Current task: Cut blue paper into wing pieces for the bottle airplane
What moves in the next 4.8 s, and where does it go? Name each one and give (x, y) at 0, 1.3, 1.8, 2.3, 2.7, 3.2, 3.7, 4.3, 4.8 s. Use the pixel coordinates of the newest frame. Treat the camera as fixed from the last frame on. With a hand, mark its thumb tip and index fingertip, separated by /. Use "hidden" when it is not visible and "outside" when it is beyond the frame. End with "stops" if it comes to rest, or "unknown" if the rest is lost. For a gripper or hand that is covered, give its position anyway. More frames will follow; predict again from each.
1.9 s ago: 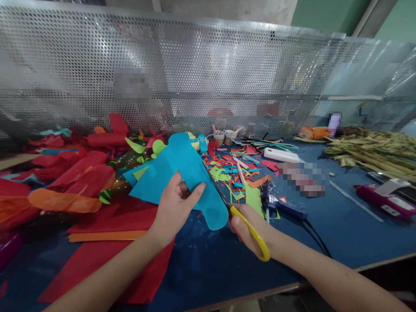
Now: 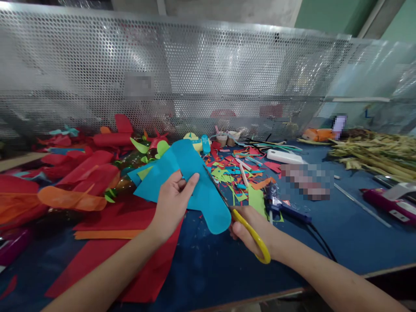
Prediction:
rounded blue paper wing piece: (202, 185) (209, 193) (208, 192) (206, 189) (210, 198) stops
left hand: (199, 174)/(186, 188) (207, 179)/(193, 191) (207, 180)/(199, 187) (202, 176)/(184, 192) (205, 179)/(187, 196) (206, 181)/(184, 197) (208, 181)/(186, 198) (206, 179)/(190, 196) (206, 179)/(198, 190)
right hand: (234, 225)/(237, 233) (238, 218)/(237, 230) (237, 221)/(237, 229) (236, 222)/(236, 231) (239, 224)/(238, 231) (239, 224)/(234, 229) (238, 218)/(235, 228) (236, 219)/(237, 230) (234, 216)/(237, 229)

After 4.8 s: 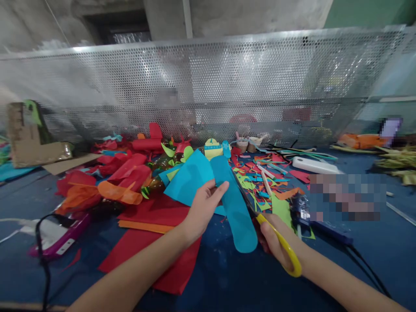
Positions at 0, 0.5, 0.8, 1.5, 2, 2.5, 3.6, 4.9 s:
rounded blue paper wing piece: (233, 202) (237, 207) (238, 207) (238, 207) (238, 206) (238, 205) (243, 215) (242, 217)
left hand: (231, 183)/(222, 193) (231, 186)/(208, 200) (232, 186)/(209, 201) (232, 186)/(214, 201) (232, 186)/(216, 202) (233, 186)/(216, 201) (239, 191)/(217, 206) (236, 190)/(229, 203)
right hand: (259, 222)/(261, 236) (265, 232)/(250, 234) (265, 230)/(249, 232) (266, 224)/(258, 235) (265, 224)/(262, 237) (264, 223)/(265, 239) (266, 226)/(257, 232) (263, 224)/(259, 236)

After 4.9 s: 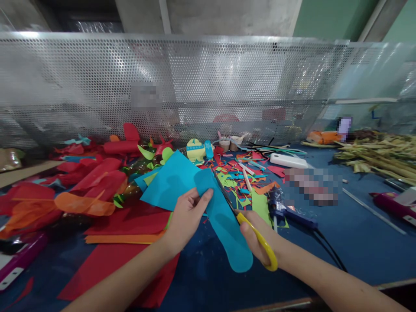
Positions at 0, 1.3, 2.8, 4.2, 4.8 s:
yellow-handled scissors: (240, 217) hidden (237, 203) (238, 199) (238, 199)
rounded blue paper wing piece: (222, 218) (218, 209) (218, 206) (232, 203) (232, 201)
left hand: (215, 191)/(209, 204) (211, 187)/(209, 196) (214, 192)/(215, 199) (237, 221)/(237, 218) (236, 218)/(235, 218)

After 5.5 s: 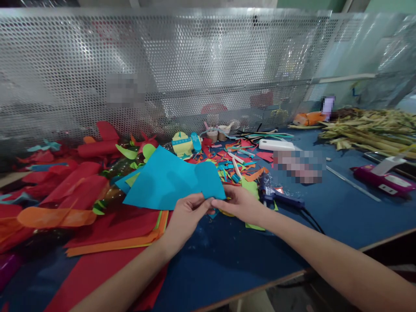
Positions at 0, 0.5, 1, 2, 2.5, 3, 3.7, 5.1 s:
yellow-handled scissors: (226, 198) (226, 198) (226, 198) (226, 198) (226, 198) (226, 198) (226, 198) (226, 179)
rounded blue paper wing piece: (211, 181) (209, 181) (208, 180) (202, 182) (202, 184) (201, 183) (206, 183) (191, 180)
left hand: (217, 200)/(212, 208) (217, 197)/(214, 205) (215, 197)/(209, 203) (214, 197)/(209, 202) (217, 200)/(212, 209) (207, 193)/(192, 209) (202, 187)/(200, 184) (199, 183)/(192, 165)
right hand: (211, 202)/(211, 201) (214, 194)/(227, 209) (215, 197)/(220, 199) (218, 189)/(220, 191) (215, 193)/(221, 196) (213, 200)/(219, 195) (229, 176)/(229, 176) (225, 188)/(230, 188)

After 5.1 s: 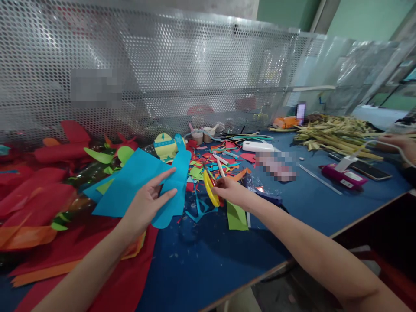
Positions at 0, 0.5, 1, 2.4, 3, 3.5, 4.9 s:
yellow-handled scissors: (209, 182) (209, 200) (213, 206) (208, 213) (209, 210) (213, 202) (208, 209)
rounded blue paper wing piece: (174, 185) (164, 182) (166, 186) (174, 194) (159, 184) hidden (172, 189)
left hand: (182, 188)/(175, 169) (169, 187)/(166, 160) (171, 193)/(165, 157) (178, 204)/(170, 163) (173, 191)/(167, 181) unknown
right hand: (210, 191)/(215, 191) (206, 203)/(212, 219) (207, 216)/(219, 229) (202, 221)/(222, 226) (202, 216)/(222, 224) (206, 197)/(215, 225) (202, 221)/(216, 230)

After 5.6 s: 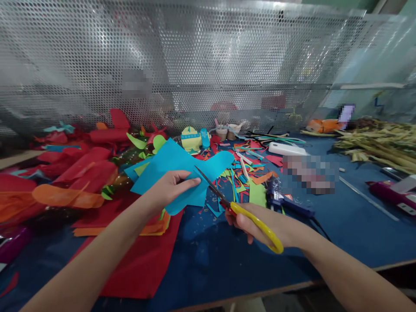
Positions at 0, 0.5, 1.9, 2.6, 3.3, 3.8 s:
right hand: (235, 218)/(234, 229) (232, 218)/(232, 229) (232, 215)/(240, 230) (235, 215)/(245, 228) stops

